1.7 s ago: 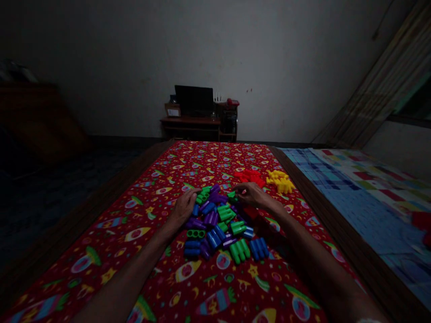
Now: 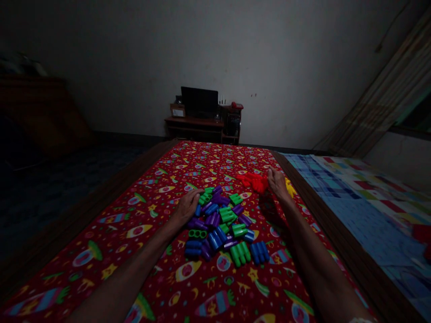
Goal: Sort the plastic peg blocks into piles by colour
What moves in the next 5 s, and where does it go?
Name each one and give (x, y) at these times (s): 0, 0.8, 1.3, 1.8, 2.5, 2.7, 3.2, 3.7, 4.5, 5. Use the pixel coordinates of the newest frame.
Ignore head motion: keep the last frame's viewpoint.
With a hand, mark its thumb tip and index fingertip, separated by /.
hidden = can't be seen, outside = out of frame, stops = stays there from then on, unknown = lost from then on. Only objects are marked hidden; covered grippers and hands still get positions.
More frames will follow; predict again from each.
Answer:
green peg block: (240, 254) (240, 254) (240, 254) (240, 254) (240, 254) (240, 254) (240, 254) (240, 254) (239, 258) (237, 270)
left hand: (199, 195)/(205, 193) (199, 196)/(205, 193) (199, 196)/(205, 193) (199, 196)/(204, 194) (198, 196)/(205, 194) (198, 196)/(205, 194) (198, 196)/(205, 194) (202, 195)/(205, 187) (225, 228)/(234, 215) (211, 239)/(223, 227)
right hand: (268, 171)/(263, 173) (261, 173)/(255, 175) (240, 179)/(240, 180) (261, 173)/(259, 171) (266, 173)/(263, 172) (264, 178)/(263, 178) (267, 179)/(267, 181) (235, 197)/(233, 187) (240, 246)/(234, 225) (239, 232)/(236, 218)

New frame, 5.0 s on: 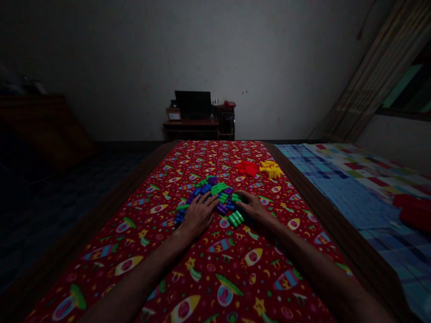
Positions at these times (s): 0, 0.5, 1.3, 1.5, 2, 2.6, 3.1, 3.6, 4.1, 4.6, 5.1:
green peg block: hidden hidden (244, 184) (266, 183) (280, 184) (280, 184) (280, 184) hidden hidden hidden hidden
green peg block: hidden (219, 188) (219, 188) (219, 188) (222, 182) (274, 182) (272, 182) (272, 182) (272, 182) hidden hidden
green peg block: (224, 194) (224, 194) (224, 194) (224, 194) (224, 194) (225, 188) (237, 188) (275, 181) (275, 181) hidden hidden
green peg block: hidden hidden hidden hidden (223, 200) (223, 200) (223, 199) (223, 197) (238, 190) (279, 188) (279, 189)
left hand: (213, 210)/(222, 201) (209, 207)/(216, 201) (214, 201)/(217, 196) (216, 194)/(219, 187) (225, 188)/(227, 178) (223, 190)/(226, 185) (237, 193)/(240, 176) (218, 203)/(223, 196) (230, 199)/(234, 188) (201, 179)/(202, 177) (208, 181)/(207, 172)
right hand: (235, 203)/(232, 194) (233, 207)/(228, 199) (243, 189)/(242, 191) (267, 182)/(269, 191) (250, 184)/(246, 180) (278, 180)/(275, 181) (241, 191)/(237, 189) (275, 183)/(278, 181) (240, 192)/(238, 196) (278, 188)/(278, 187) (267, 180)/(265, 182)

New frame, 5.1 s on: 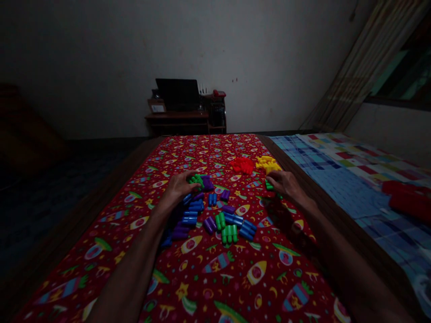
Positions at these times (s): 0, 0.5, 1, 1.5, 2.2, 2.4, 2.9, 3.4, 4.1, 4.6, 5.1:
green peg block: (195, 180) (237, 194) (280, 179) (280, 181) hidden hidden hidden hidden hidden hidden hidden
green peg block: (199, 184) (229, 192) (220, 191) (237, 195) (284, 185) (284, 186) (284, 186) (284, 186) hidden hidden hidden
green peg block: (220, 221) (220, 221) (220, 221) (220, 221) (220, 221) (220, 221) (221, 220) (230, 201) (283, 181) hidden hidden
green peg block: (230, 234) (230, 234) (230, 234) (230, 234) (230, 234) (230, 234) (230, 234) (230, 234) (237, 227) (238, 197) (269, 173)
left hand: (199, 184)/(198, 173) (233, 196)/(232, 189) (219, 193)/(222, 183) (234, 197)/(237, 188) (198, 190)/(200, 183) (197, 194)/(197, 193) (216, 222)/(220, 211) (226, 203)/(226, 198) (232, 234)/(240, 221) (236, 202)/(240, 186) (202, 193)/(202, 185)
right hand: (267, 179)/(264, 182) (239, 202)/(234, 188) (281, 180)/(279, 182) (243, 193)/(237, 191) (289, 183)/(286, 181) (288, 178)/(286, 177) unknown

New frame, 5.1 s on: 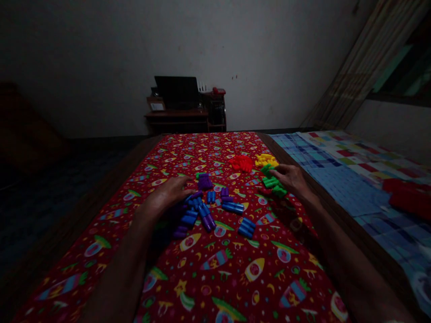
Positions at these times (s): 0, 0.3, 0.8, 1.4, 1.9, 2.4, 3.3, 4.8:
green peg block: (268, 170) (280, 175) hidden hidden hidden hidden hidden hidden
green peg block: (159, 227) (159, 227) (157, 208) (245, 183) (276, 176) hidden hidden hidden
green peg block: (199, 176) (199, 176) (199, 176) (199, 176) (202, 175) (227, 176) hidden hidden
purple peg block: (224, 192) (224, 192) (224, 192) (224, 192) (224, 192) (224, 192) (224, 192) (230, 182)
left hand: (202, 191)/(202, 183) (166, 203)/(166, 195) (156, 213)/(157, 212) (219, 193)/(221, 189) (200, 180)/(203, 176) (224, 177)/(222, 185) (202, 179)/(203, 177) (176, 187)/(185, 187)
right hand: (267, 174)/(266, 178) (286, 173)/(284, 177) (277, 170)/(273, 171) (245, 185)/(244, 185) (277, 175)/(275, 172) (251, 179)/(246, 176) (263, 183)/(265, 186) (232, 181)/(229, 179)

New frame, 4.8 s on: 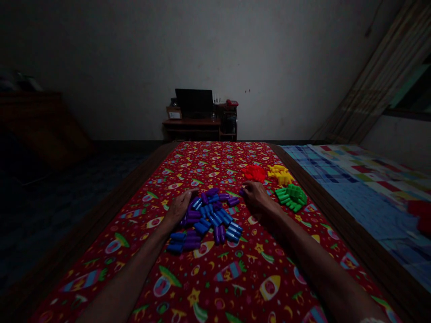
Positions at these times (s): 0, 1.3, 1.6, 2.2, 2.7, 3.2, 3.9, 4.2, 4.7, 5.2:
purple peg block: (243, 190) (261, 192) (261, 192) (261, 192) (261, 192) (261, 192) (261, 192) (261, 192) hidden hidden
purple peg block: (211, 193) (211, 193) (211, 193) (229, 187) (240, 188) (250, 189) hidden hidden hidden hidden
purple peg block: (213, 199) (213, 199) (213, 199) (213, 199) (213, 199) (229, 197) (245, 191) (245, 192) hidden hidden
purple peg block: (204, 198) (204, 198) (204, 198) (204, 198) (204, 198) (204, 198) (206, 200) (214, 202) (248, 189) hidden
purple peg block: hidden hidden hidden hidden hidden hidden hidden hidden (202, 206) (219, 202)
purple peg block: (193, 214) (193, 214) (193, 214) (193, 214) (193, 214) (193, 214) (193, 214) (193, 214) (193, 214) (207, 207)
left hand: (192, 191)/(199, 192) (192, 192)/(199, 194) (193, 192)/(199, 194) (194, 192)/(199, 194) (194, 192)/(199, 194) (194, 193)/(199, 194) (205, 204)/(208, 196) (214, 203)/(214, 199) (202, 209)/(201, 204) (215, 204)/(214, 205)
right hand: (245, 190)/(241, 187) (242, 202)/(234, 191) unknown

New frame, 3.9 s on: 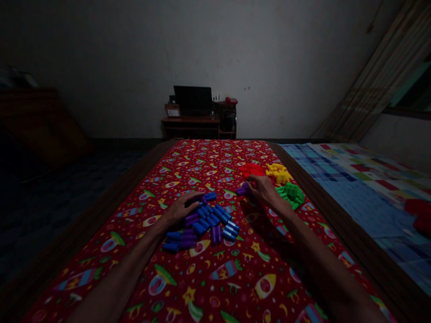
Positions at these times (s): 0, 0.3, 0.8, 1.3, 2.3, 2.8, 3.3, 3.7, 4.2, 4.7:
purple peg block: (203, 199) (210, 201) (246, 188) hidden hidden hidden hidden hidden hidden hidden
purple peg block: hidden hidden (199, 205) (215, 201) hidden hidden hidden hidden hidden hidden
purple peg block: (192, 217) (192, 217) (192, 217) (204, 208) (225, 193) (247, 187) hidden hidden hidden hidden
purple peg block: (190, 223) (190, 223) (190, 223) (190, 223) (190, 223) (190, 223) (190, 223) (213, 207) (262, 189) hidden
purple peg block: (189, 237) (189, 237) (189, 237) (189, 237) (189, 237) (189, 237) (189, 237) (192, 227) (196, 214) (199, 203)
left hand: (201, 203)/(205, 195) (211, 202)/(211, 198) (199, 208)/(199, 203) (212, 203)/(211, 204) (214, 200)/(213, 199) (198, 216)/(202, 210) (191, 218)/(193, 212) (209, 210)/(213, 197) (192, 229)/(201, 222) (201, 208)/(203, 197)
right hand: (246, 185)/(243, 185) (217, 211)/(211, 203) (248, 195)/(252, 195) (223, 203)/(220, 201) (226, 198)/(224, 198) (249, 186)/(248, 185) (234, 203)/(231, 206) (216, 208)/(211, 202) (265, 193)/(260, 195) (233, 193)/(232, 197)

